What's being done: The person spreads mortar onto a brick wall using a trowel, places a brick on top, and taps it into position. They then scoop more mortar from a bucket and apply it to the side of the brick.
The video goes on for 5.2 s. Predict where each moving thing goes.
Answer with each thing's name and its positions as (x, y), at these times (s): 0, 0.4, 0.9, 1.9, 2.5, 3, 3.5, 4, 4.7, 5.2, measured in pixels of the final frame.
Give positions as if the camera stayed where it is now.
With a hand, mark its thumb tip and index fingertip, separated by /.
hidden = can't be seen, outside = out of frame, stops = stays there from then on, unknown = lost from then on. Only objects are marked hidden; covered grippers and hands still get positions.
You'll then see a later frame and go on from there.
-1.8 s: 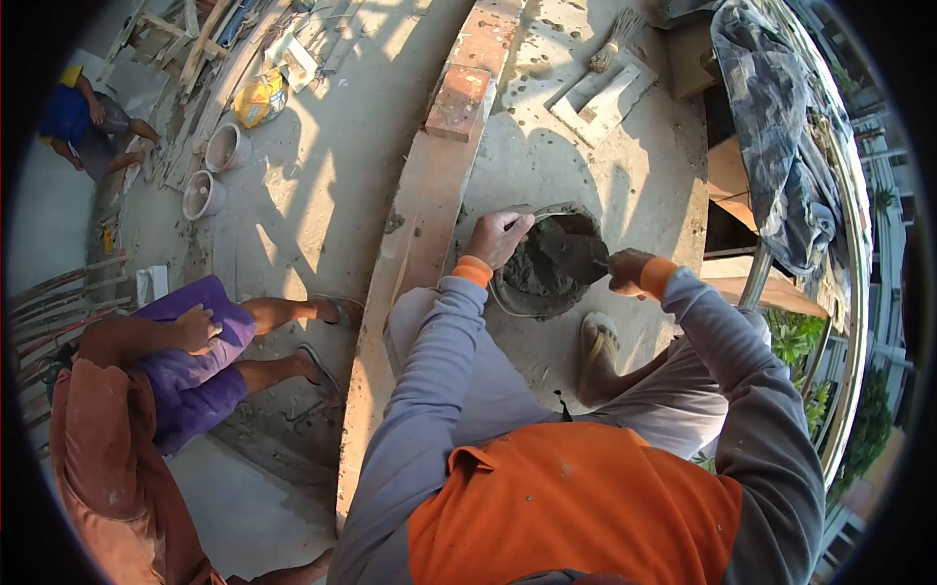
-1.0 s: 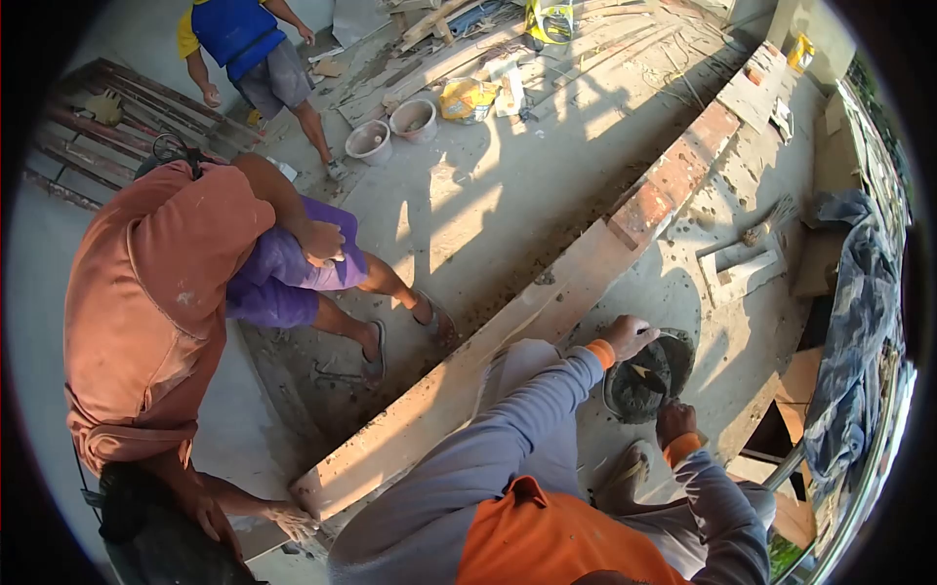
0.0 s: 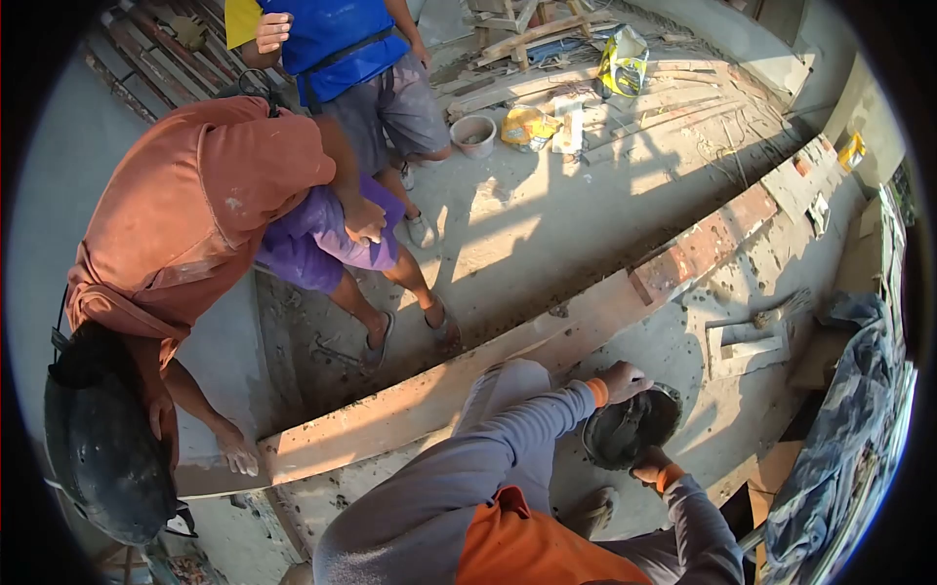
pointed trowel with wooden handle: (635, 448) (642, 429) (675, 414) (680, 399) (671, 391) (669, 390) (668, 392) (670, 392) (646, 427) (668, 441)
dark mortar bucket: (631, 426) (640, 414) (645, 420) (663, 431) (654, 427) (654, 421) (655, 423) (648, 419) (646, 416) (647, 424)
left hand: (651, 383)/(637, 384) (650, 373)/(632, 379) (654, 372)/(640, 374) (668, 386)/(647, 391) (656, 384)/(638, 387) (651, 371)/(627, 388) (650, 368)/(626, 388) (642, 363)/(617, 382) (654, 367)/(629, 381) (665, 381)/(640, 390)
right hand: (632, 470)/(633, 472) (651, 451)/(645, 455) (676, 439)/(679, 428) (685, 412)/(693, 390) (681, 407)/(686, 384) (679, 403)/(684, 383) (679, 403)/(683, 385) (677, 402)/(681, 388) (656, 461)/(658, 454) (676, 473)/(677, 473)

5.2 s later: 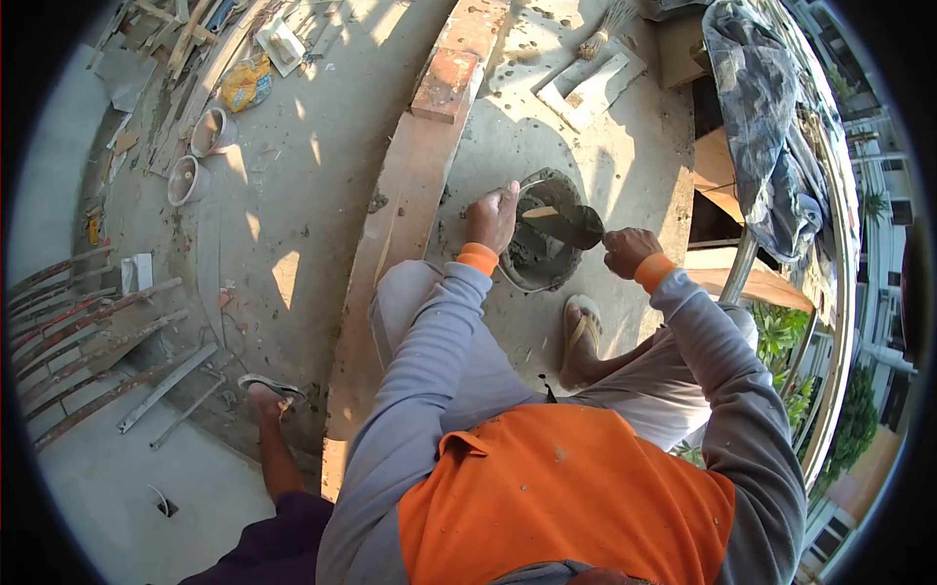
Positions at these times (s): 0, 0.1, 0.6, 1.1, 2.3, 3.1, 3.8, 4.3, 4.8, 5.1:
pointed trowel with wooden handle: (578, 228) (589, 207) (560, 243) (579, 237) (510, 140) (485, 126) (549, 118) (514, 115) (482, 112) (481, 115)
dark mortar bucket: (540, 234) (540, 235) (536, 235) (563, 214) (609, 174) stops
left hand: (517, 183)/(503, 209) (519, 184)/(505, 211) (520, 192)/(513, 205) (533, 180)/(527, 182) (398, 180)/(363, 181) unknown
right hand: (615, 252)/(616, 250) (618, 234)/(620, 237) (579, 266)/(580, 262) (619, 262)/(622, 260) (493, 173)/(497, 176) (462, 147)/(469, 149) (500, 131)/(525, 131) (499, 141)/(507, 143) (479, 142)/(480, 145) (487, 150)/(489, 149)

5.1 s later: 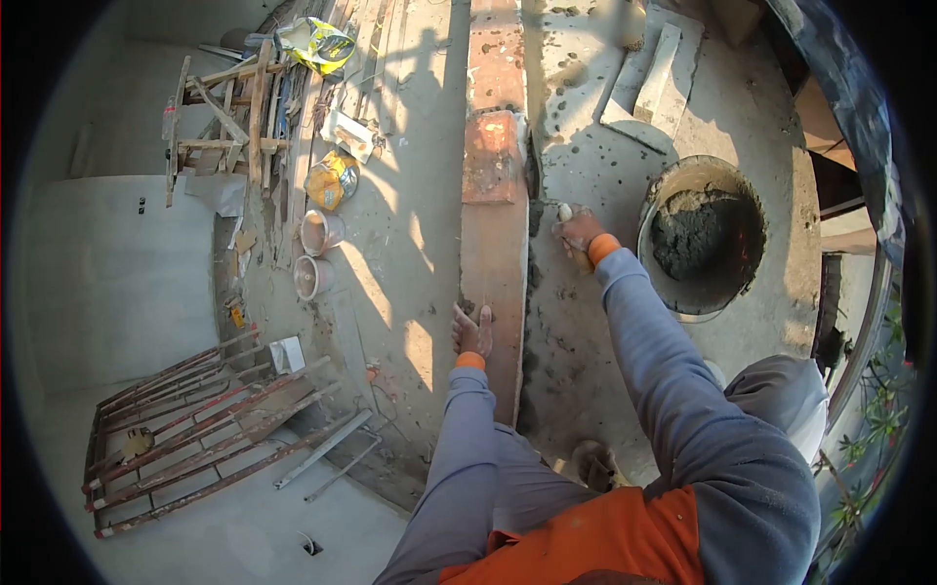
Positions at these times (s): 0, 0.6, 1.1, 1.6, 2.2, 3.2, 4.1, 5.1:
pointed trowel with wooden handle: (536, 187) (538, 213) (546, 154) (539, 167) (544, 237) (597, 152) (830, 477) (794, 281)
dark mortar bucket: (701, 235) (701, 235) (701, 235) (701, 235) (701, 235) (701, 235) (686, 262) (680, 389)
left hand: (488, 307)/(452, 305) (489, 309)/(453, 306) (488, 308)/(451, 305) (489, 308)/(452, 305) (487, 309)/(451, 307) (481, 299)/(439, 299) (640, 236)/(623, 245) (603, 327)/(592, 337)
right hand: (556, 229)/(560, 225) (546, 256)/(551, 252) (551, 190)/(556, 196) (553, 195)/(560, 194) (548, 274)/(555, 272) (602, 276)/(612, 264) (770, 531)/(783, 522) (754, 365)/(767, 337)

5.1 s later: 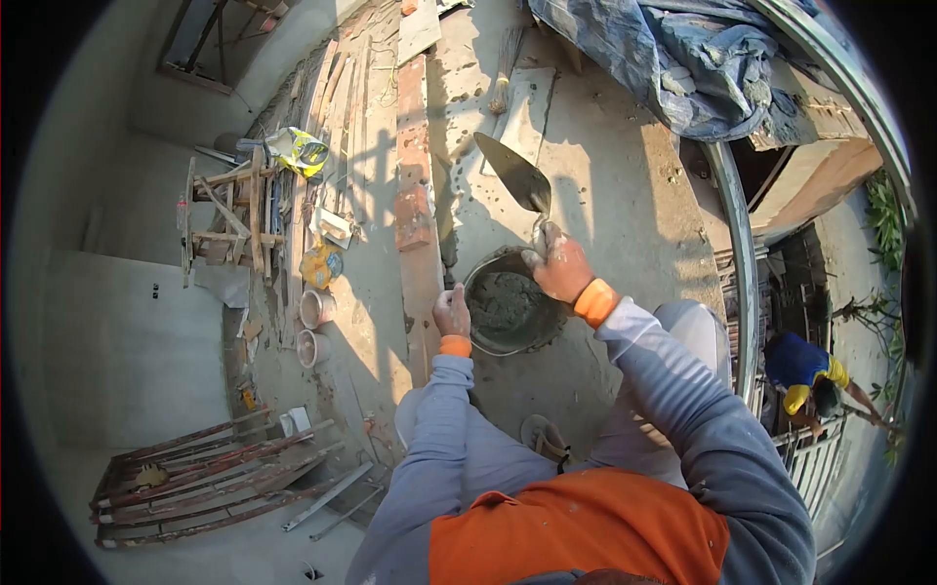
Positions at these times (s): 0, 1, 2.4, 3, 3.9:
pointed trowel with wooden handle: (529, 193) (539, 270) (523, 302) (529, 319) (538, 298)
left hand: (458, 284)/(462, 296) (468, 257)/(467, 273) (473, 267)/(471, 279) (472, 266)/(471, 280) (478, 270)/(476, 285)
right hand: (526, 253)/(541, 237) (561, 308)/(558, 300) (536, 324)/(538, 317) (546, 340)/(548, 333) (558, 314)/(561, 316)

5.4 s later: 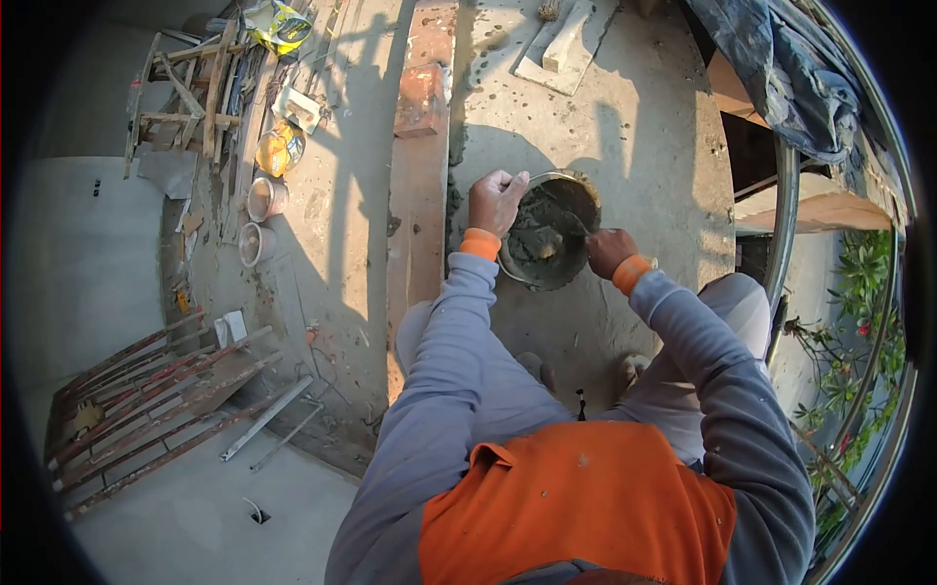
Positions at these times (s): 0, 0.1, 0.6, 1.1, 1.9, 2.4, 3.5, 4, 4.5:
pointed trowel with wooden handle: (572, 224) (570, 230) (565, 259) (646, 189) (536, 179) (504, 198) (466, 197) (511, 164) (499, 181)
dark mortar bucket: (549, 231) (547, 230) (544, 226) (602, 170) (611, 184) stops
left hand: (525, 176)/(516, 194) (523, 176)/(514, 194) (511, 170)/(500, 191) (523, 134)/(533, 160) (433, 207)/(417, 215) (403, 298)/(376, 301) unknown
right hand: (596, 249)/(597, 251) (597, 250)/(598, 251) (580, 273)/(582, 260) (675, 251)/(681, 248) (563, 231)/(564, 224) (510, 241)/(514, 235) (454, 232)/(463, 216) (474, 204)/(500, 184) (499, 214)/(501, 205)

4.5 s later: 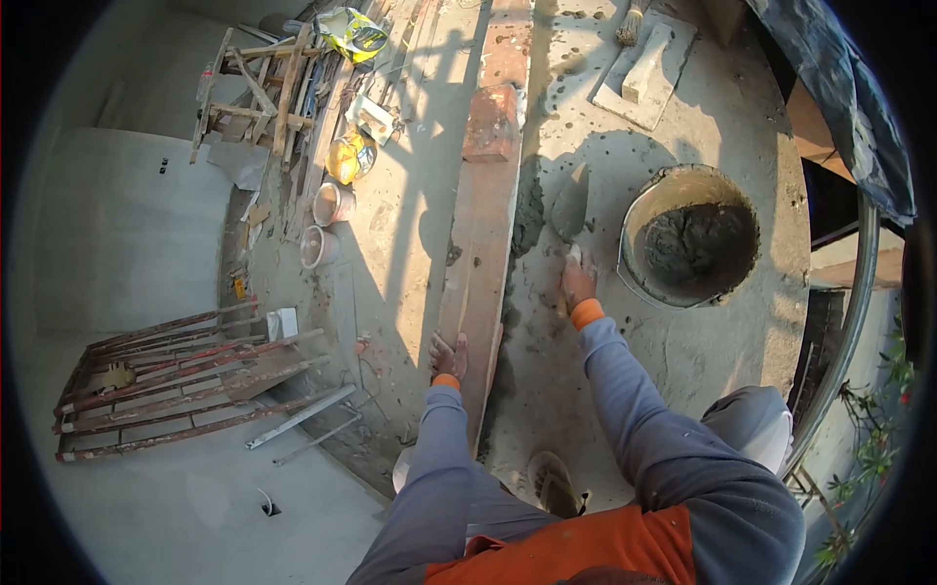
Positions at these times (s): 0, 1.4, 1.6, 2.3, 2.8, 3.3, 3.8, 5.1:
pointed trowel with wooden handle: (570, 221) (523, 239) (533, 258) (515, 274) (522, 242) (520, 235) (502, 273) (758, 138)
dark mortar bucket: (690, 235) (690, 235) (690, 235) (690, 235) (690, 235) (690, 235) (690, 235) (653, 259)
right hand: (567, 257)/(569, 247) (539, 275)/(544, 276) (540, 294)/(542, 295) (525, 306)/(530, 312) (519, 279)/(524, 285) (525, 269)/(526, 274) (521, 312)/(528, 318) (725, 267)/(737, 235)

